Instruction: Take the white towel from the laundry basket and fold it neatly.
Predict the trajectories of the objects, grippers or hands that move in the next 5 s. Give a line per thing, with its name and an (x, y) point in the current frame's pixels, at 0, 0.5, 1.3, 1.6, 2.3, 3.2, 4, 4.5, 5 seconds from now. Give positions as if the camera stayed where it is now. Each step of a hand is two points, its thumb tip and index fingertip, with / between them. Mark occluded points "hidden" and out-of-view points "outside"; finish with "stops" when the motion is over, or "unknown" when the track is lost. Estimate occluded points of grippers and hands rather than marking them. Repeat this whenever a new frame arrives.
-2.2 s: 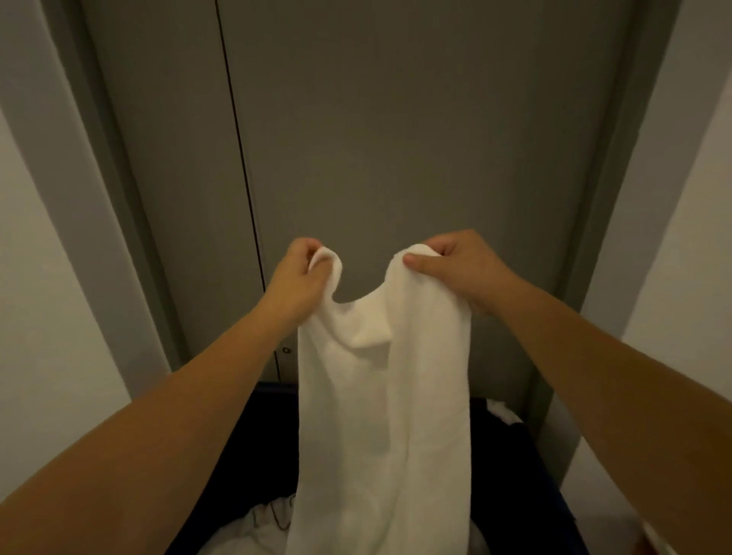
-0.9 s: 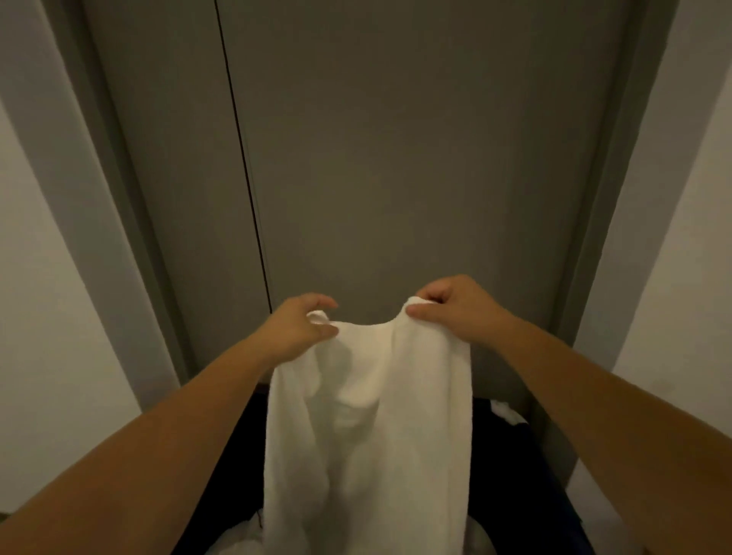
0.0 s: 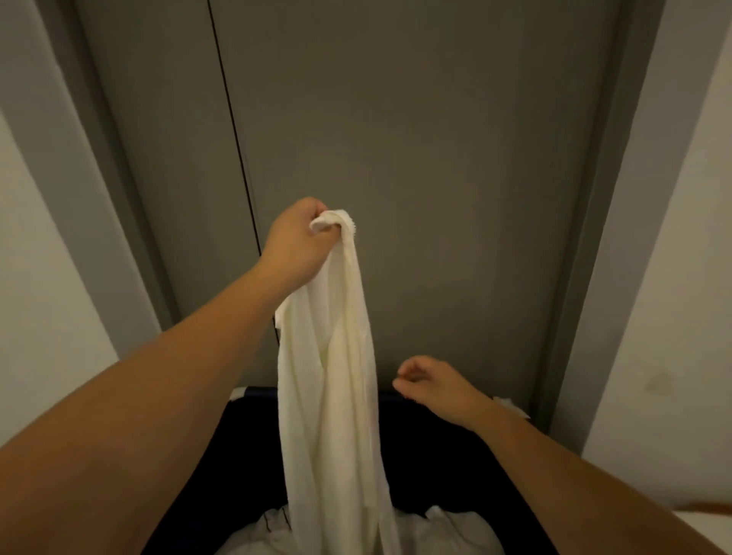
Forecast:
white towel: (332, 400) (336, 403) (407, 446) (382, 413) (436, 485) (414, 469) (412, 493) (408, 493) (406, 496)
left hand: (334, 218)/(331, 221) (285, 222)/(280, 226) (395, 285)/(401, 289) (377, 240)/(382, 242) (428, 358)/(430, 366) (372, 320)/(375, 324) (405, 355)/(403, 362) (402, 347)/(408, 357) (409, 355)/(404, 352)
right hand: (392, 383)/(398, 379) (404, 357)/(407, 379) (443, 375)/(450, 377) (448, 395)/(451, 399) (436, 336)/(430, 342) (520, 432)/(507, 416) (420, 370)/(422, 376) (420, 350)/(418, 365) (414, 360)/(424, 355)

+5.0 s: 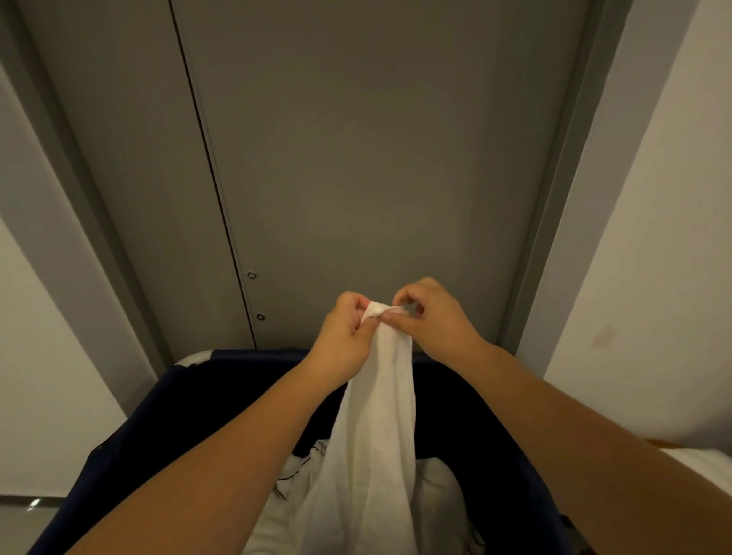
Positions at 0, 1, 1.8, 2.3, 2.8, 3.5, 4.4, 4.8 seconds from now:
white towel: (372, 441) (376, 412) (427, 346) (430, 324) (452, 314) (456, 327) (405, 399) (396, 419)
left hand: (377, 308)/(372, 306) (374, 320)/(367, 310) (403, 333)/(391, 343) (396, 308)/(397, 300) (419, 283)/(424, 261) (407, 310)/(395, 327) (395, 286)/(400, 295) (391, 309)/(398, 311)
right hand: (382, 313)/(392, 308) (392, 233)/(392, 235) (427, 135)/(426, 137) (445, 75)/(445, 82) (471, 62)/(469, 74) (480, 93)/(481, 102) (406, 275)/(400, 255) (392, 320)/(398, 316)

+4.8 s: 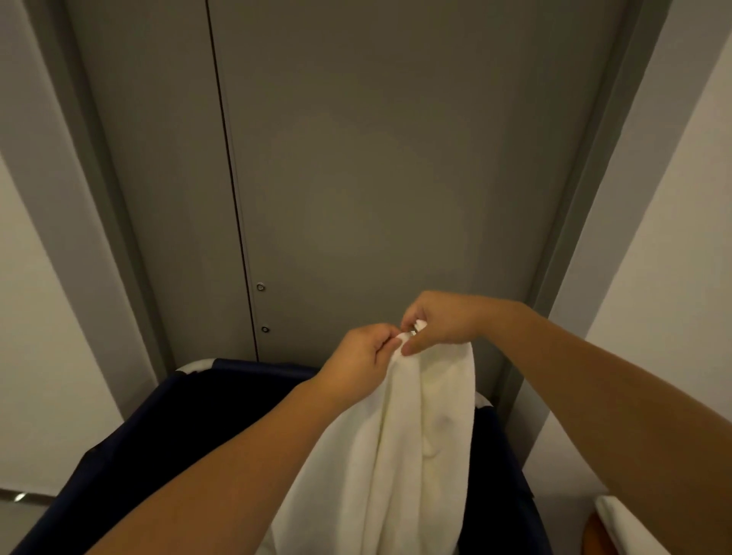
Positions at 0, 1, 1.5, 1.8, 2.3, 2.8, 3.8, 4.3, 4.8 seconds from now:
white towel: (395, 452) (429, 416) (426, 411) (417, 409) (413, 379) (407, 387) (369, 358) (398, 379) (399, 411)
left hand: (397, 337)/(403, 340) (423, 344)/(426, 315) (392, 385)/(355, 392) (344, 403)/(347, 401) (348, 413)/(356, 419) (343, 441)/(352, 429) (412, 399)/(391, 395) (333, 398)/(332, 407) (283, 433)/(282, 429)
right hand: (398, 349)/(403, 345) (430, 270)/(433, 264) (429, 258)/(434, 252) (432, 254)/(440, 246) (405, 226)/(416, 221) (406, 237)/(418, 235) (386, 232)/(384, 241) (436, 235)/(449, 233) (433, 258)/(442, 258)

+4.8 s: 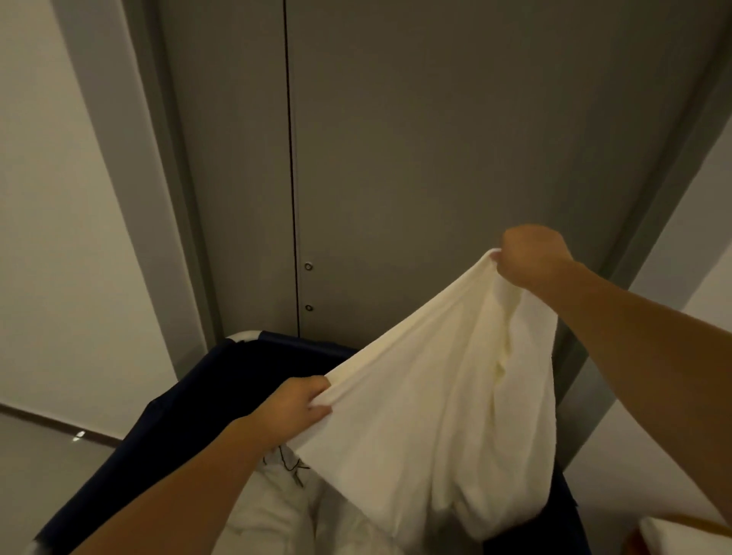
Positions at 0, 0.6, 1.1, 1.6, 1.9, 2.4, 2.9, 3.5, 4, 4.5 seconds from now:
white towel: (452, 400) (417, 404) (404, 463) (400, 481) (400, 504) (404, 515) (422, 513) (461, 434) (482, 422) (430, 395)
left hand: (334, 407)/(332, 403) (297, 349)/(297, 351) (371, 364)/(373, 371) (393, 396)/(390, 388) (403, 398)/(398, 388) (406, 415)/(414, 399) (431, 417)/(431, 399) (401, 393)/(401, 358) (391, 414)/(379, 420) (353, 261)/(347, 260)
right hand: (500, 248)/(509, 249) (505, 275)/(526, 275) (429, 331)/(448, 343) (431, 383)/(430, 371) (415, 413)/(404, 396) (423, 431)/(427, 399) (454, 414)/(450, 403) (503, 309)/(504, 306) (536, 292)/(532, 289) (571, 307)/(551, 294)

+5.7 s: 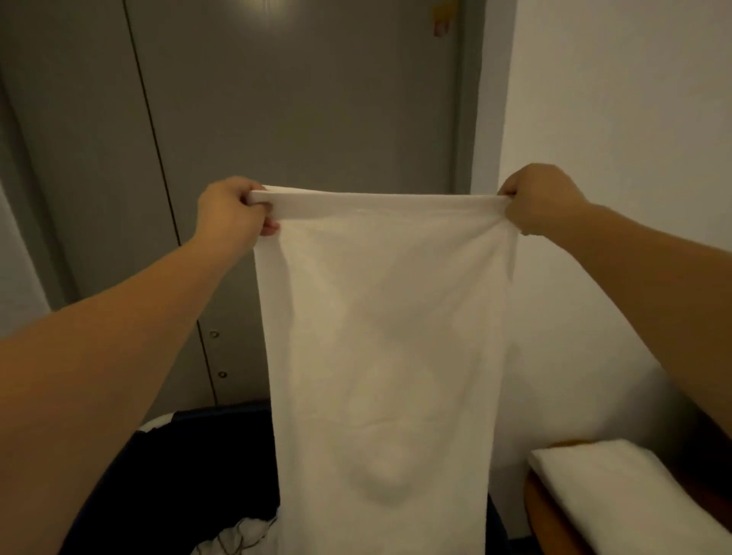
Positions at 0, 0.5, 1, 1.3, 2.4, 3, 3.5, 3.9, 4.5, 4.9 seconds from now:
white towel: (387, 378) (608, 351) outside outside outside outside (672, 437) (680, 479) (652, 512) (643, 519)
left hand: (265, 204)/(271, 196) (469, 90)/(463, 74) outside outside outside (651, 278)/(649, 271) (583, 372)/(577, 367) (615, 453)/(612, 450) outside/(623, 553) (576, 474)/(563, 482)
right hand: (522, 208)/(507, 203) outside outside outside outside outside (714, 367)/(700, 367) outside/(727, 442) outside (669, 477)/(677, 472)

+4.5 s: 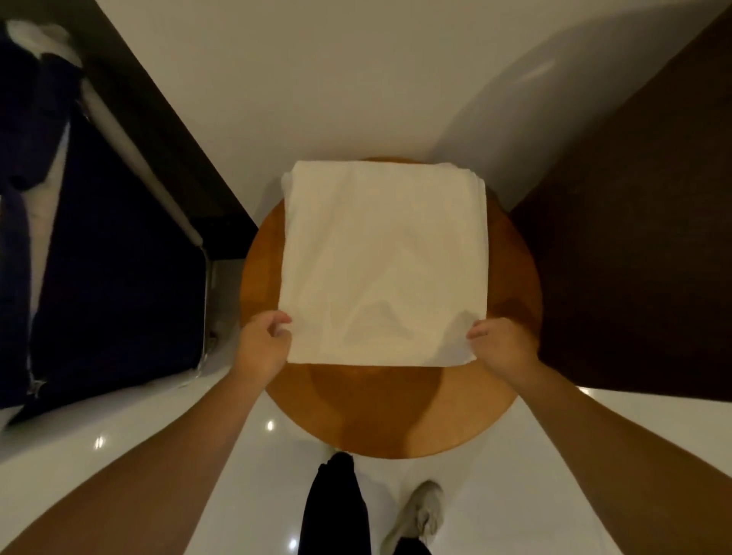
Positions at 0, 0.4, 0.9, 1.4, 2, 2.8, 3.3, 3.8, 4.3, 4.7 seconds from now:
white towel: (385, 266) (383, 270) (385, 262) (376, 258) (380, 249) stops
left hand: (283, 326)/(289, 314) (305, 212)/(293, 218) (307, 154)/(301, 166) (343, 186)/(335, 160) (372, 270)/(333, 225) (330, 333)/(302, 289) (120, 505)/(52, 456) outside outside outside
right hand: (476, 338)/(465, 338) (450, 224)/(474, 217) (457, 167)/(467, 169) (373, 191)/(388, 159) (372, 254)/(418, 218) (392, 321)/(427, 285) (341, 357)/(357, 277) outside outside outside

